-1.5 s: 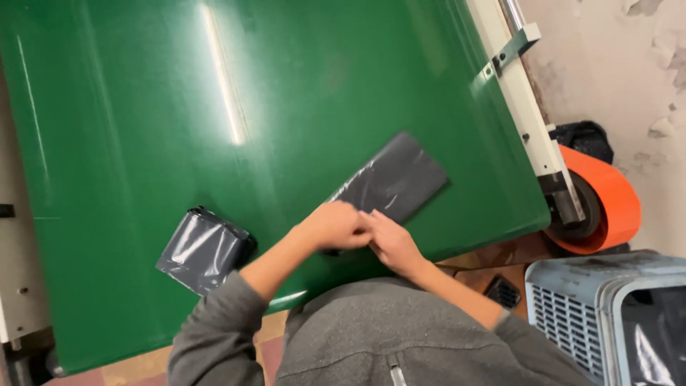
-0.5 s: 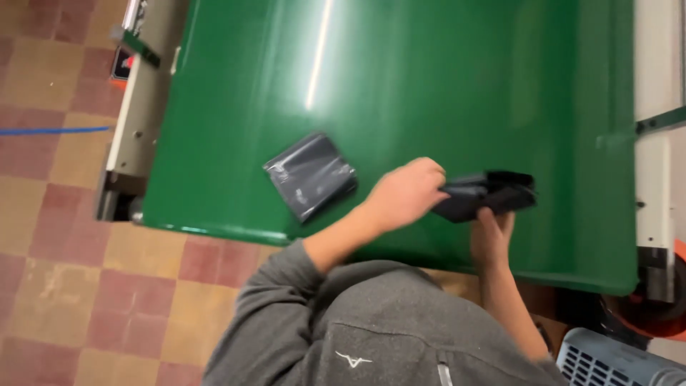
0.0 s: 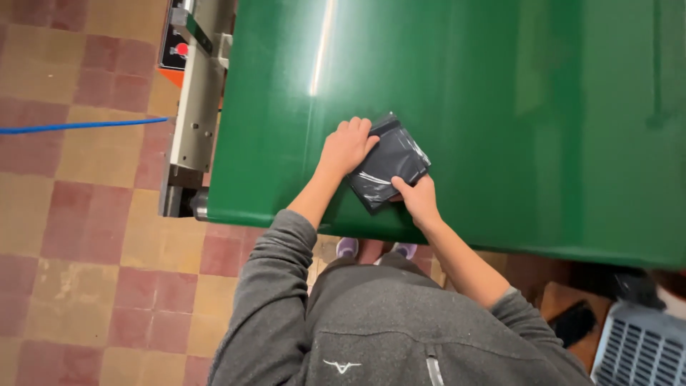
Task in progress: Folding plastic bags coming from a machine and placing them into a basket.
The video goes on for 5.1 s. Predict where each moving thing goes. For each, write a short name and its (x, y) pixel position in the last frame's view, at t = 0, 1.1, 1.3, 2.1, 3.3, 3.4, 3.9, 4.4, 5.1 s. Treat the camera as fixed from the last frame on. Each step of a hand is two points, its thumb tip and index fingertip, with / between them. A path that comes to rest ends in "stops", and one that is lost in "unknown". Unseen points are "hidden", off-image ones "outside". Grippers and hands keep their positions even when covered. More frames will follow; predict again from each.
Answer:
black plastic bag: (388, 161) (586, 369) outside outside hidden hidden hidden hidden hidden
black plastic bag: hidden hidden hidden hidden outside outside outside (561, 162) (451, 70)
left hand: (377, 141)/(365, 130) (595, 353)/(633, 327) outside outside (409, 304)/(413, 282) (387, 283)/(388, 261) (357, 222)/(354, 181) (320, 249)/(321, 240) (339, 46)/(333, 44)
right hand: (394, 178)/(398, 169) (597, 370)/(626, 351) outside outside (471, 298)/(487, 274) (445, 270)/(462, 241) (405, 228)/(427, 186) (437, 257)/(434, 248) (432, 80)/(440, 64)

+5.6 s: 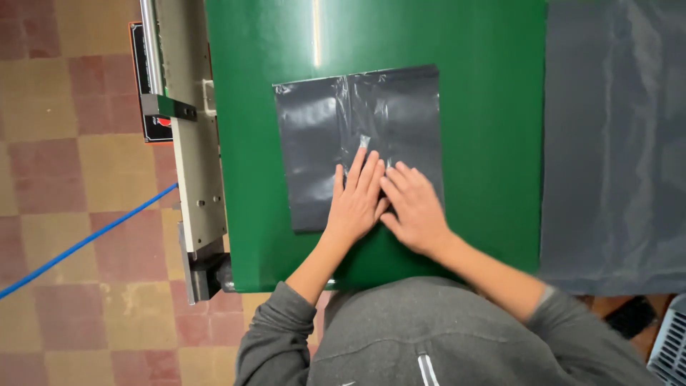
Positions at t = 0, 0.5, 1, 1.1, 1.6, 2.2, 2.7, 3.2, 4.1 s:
black plastic bag: (361, 145) (366, 160) (370, 196) (356, 214) (371, 207) (394, 201) (378, 244) stops
black plastic bag: (616, 145) (616, 145) (616, 145) (616, 145) (616, 145) (616, 145) (616, 145) (600, 204) (534, 152)
left hand: (388, 202)/(378, 166) (377, 202)/(361, 163) (292, 159)/(341, 153) (266, 171)/(321, 159) (322, 233)/(323, 217) (360, 182)/(346, 192) (506, 311)/(525, 282) (595, 325)/(621, 318) (541, 119)/(539, 92)
right hand: (381, 217)/(384, 180) (424, 139)/(425, 107) (413, 142)/(411, 130) (420, 189)/(412, 185) (401, 242)/(389, 214) (414, 213)/(401, 207) (526, 320)/(516, 304) (673, 330)/outside (596, 89)/(597, 68)

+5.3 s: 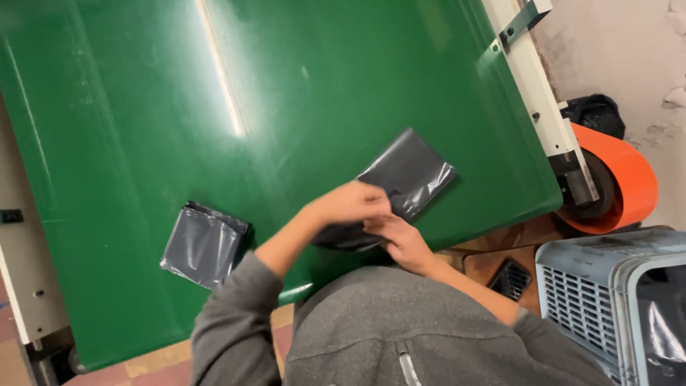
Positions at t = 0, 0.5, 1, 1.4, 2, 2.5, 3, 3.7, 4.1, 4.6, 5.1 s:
black plastic bag: (394, 188) (407, 191) (246, 232) (240, 230) (233, 276) outside (622, 368) outside hidden hidden hidden
left hand: (385, 208)/(382, 215) (385, 174)/(372, 164) (196, 244)/(181, 233) (211, 221)/(190, 214) (224, 284)/(226, 267) outside outside outside/(442, 382) (288, 379)/(272, 359) (118, 319)/(79, 286) (38, 373)/(39, 359)
right hand: (386, 240)/(369, 228) (421, 206)/(417, 204) (267, 240)/(264, 230) (247, 231)/(254, 216) (237, 307)/(243, 267) outside (635, 380)/(643, 374) (595, 376)/(643, 364) outside/(455, 374) (183, 308)/(159, 271) (215, 321)/(209, 313)

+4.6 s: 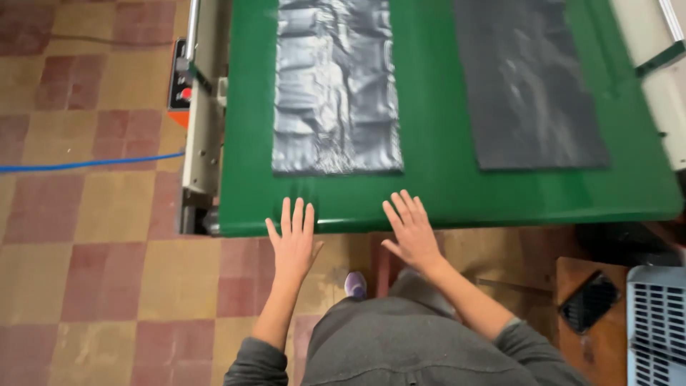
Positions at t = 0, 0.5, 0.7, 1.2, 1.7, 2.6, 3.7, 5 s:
black plastic bag: (336, 84) (346, 156) (343, 161) (335, 176) (324, 182) (350, 194) (352, 221) (352, 221)
black plastic bag: (527, 80) (527, 80) (527, 80) (527, 80) (527, 80) (527, 80) (527, 80) (575, 95)
left hand: (321, 244)/(309, 205) (296, 258)/(297, 248) (277, 181)/(278, 179) (274, 129)/(267, 122) (238, 168)/(280, 160) (326, 244)/(318, 242) (517, 288)/(543, 276) (520, 123)/(506, 106)
right hand: (382, 245)/(385, 204) (420, 259)/(415, 251) (412, 177)/(410, 171) (364, 137)/(368, 121) (375, 186)/(374, 180) (336, 246)/(324, 231) (532, 298)/(538, 278) (548, 91)/(547, 83)

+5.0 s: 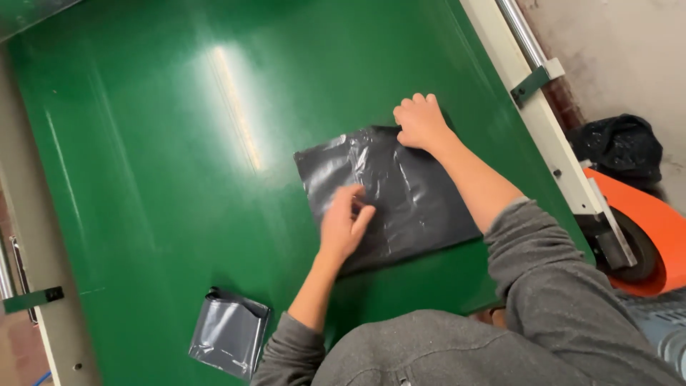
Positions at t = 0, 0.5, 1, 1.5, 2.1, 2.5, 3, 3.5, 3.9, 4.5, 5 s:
black plastic bag: (388, 198) (396, 220) (402, 231) (409, 235) (407, 274) (258, 320) (264, 328) outside outside outside outside
left hand: (366, 201)/(350, 183) (298, 220)/(338, 211) (358, 285)/(354, 285) (377, 224)/(377, 236) (366, 316)/(360, 304) (221, 337)/(200, 327) (238, 322)/(217, 315) outside outside outside outside
right hand: (406, 132)/(403, 124) (459, 246)/(451, 240) (399, 304)/(386, 282) (438, 257)/(437, 263) (418, 284)/(423, 264) (267, 344)/(268, 323) (265, 352)/(282, 313) outside outside outside outside

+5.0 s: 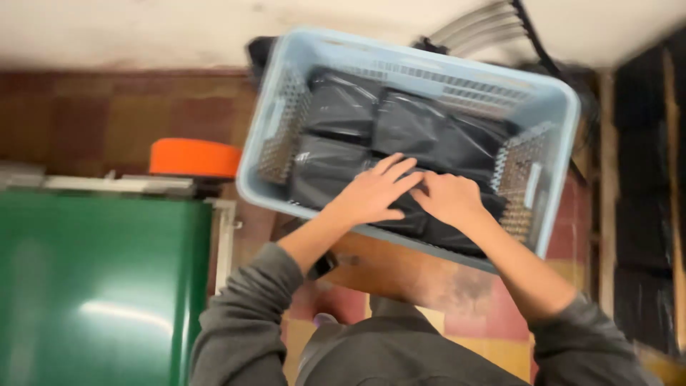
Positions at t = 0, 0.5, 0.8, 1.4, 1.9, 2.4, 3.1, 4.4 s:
black plastic bag: hidden outside outside outside outside (57, 380) (28, 383) outside
left hand: (398, 217)/(418, 174) (218, 343)/(192, 326) outside outside outside outside outside/(72, 367) outside
right hand: (413, 194)/(427, 190) (230, 322)/(211, 307) (174, 371)/(135, 365) (166, 369)/(120, 363) (180, 354)/(171, 356) (63, 322)/(59, 316) (64, 319)/(49, 321) outside

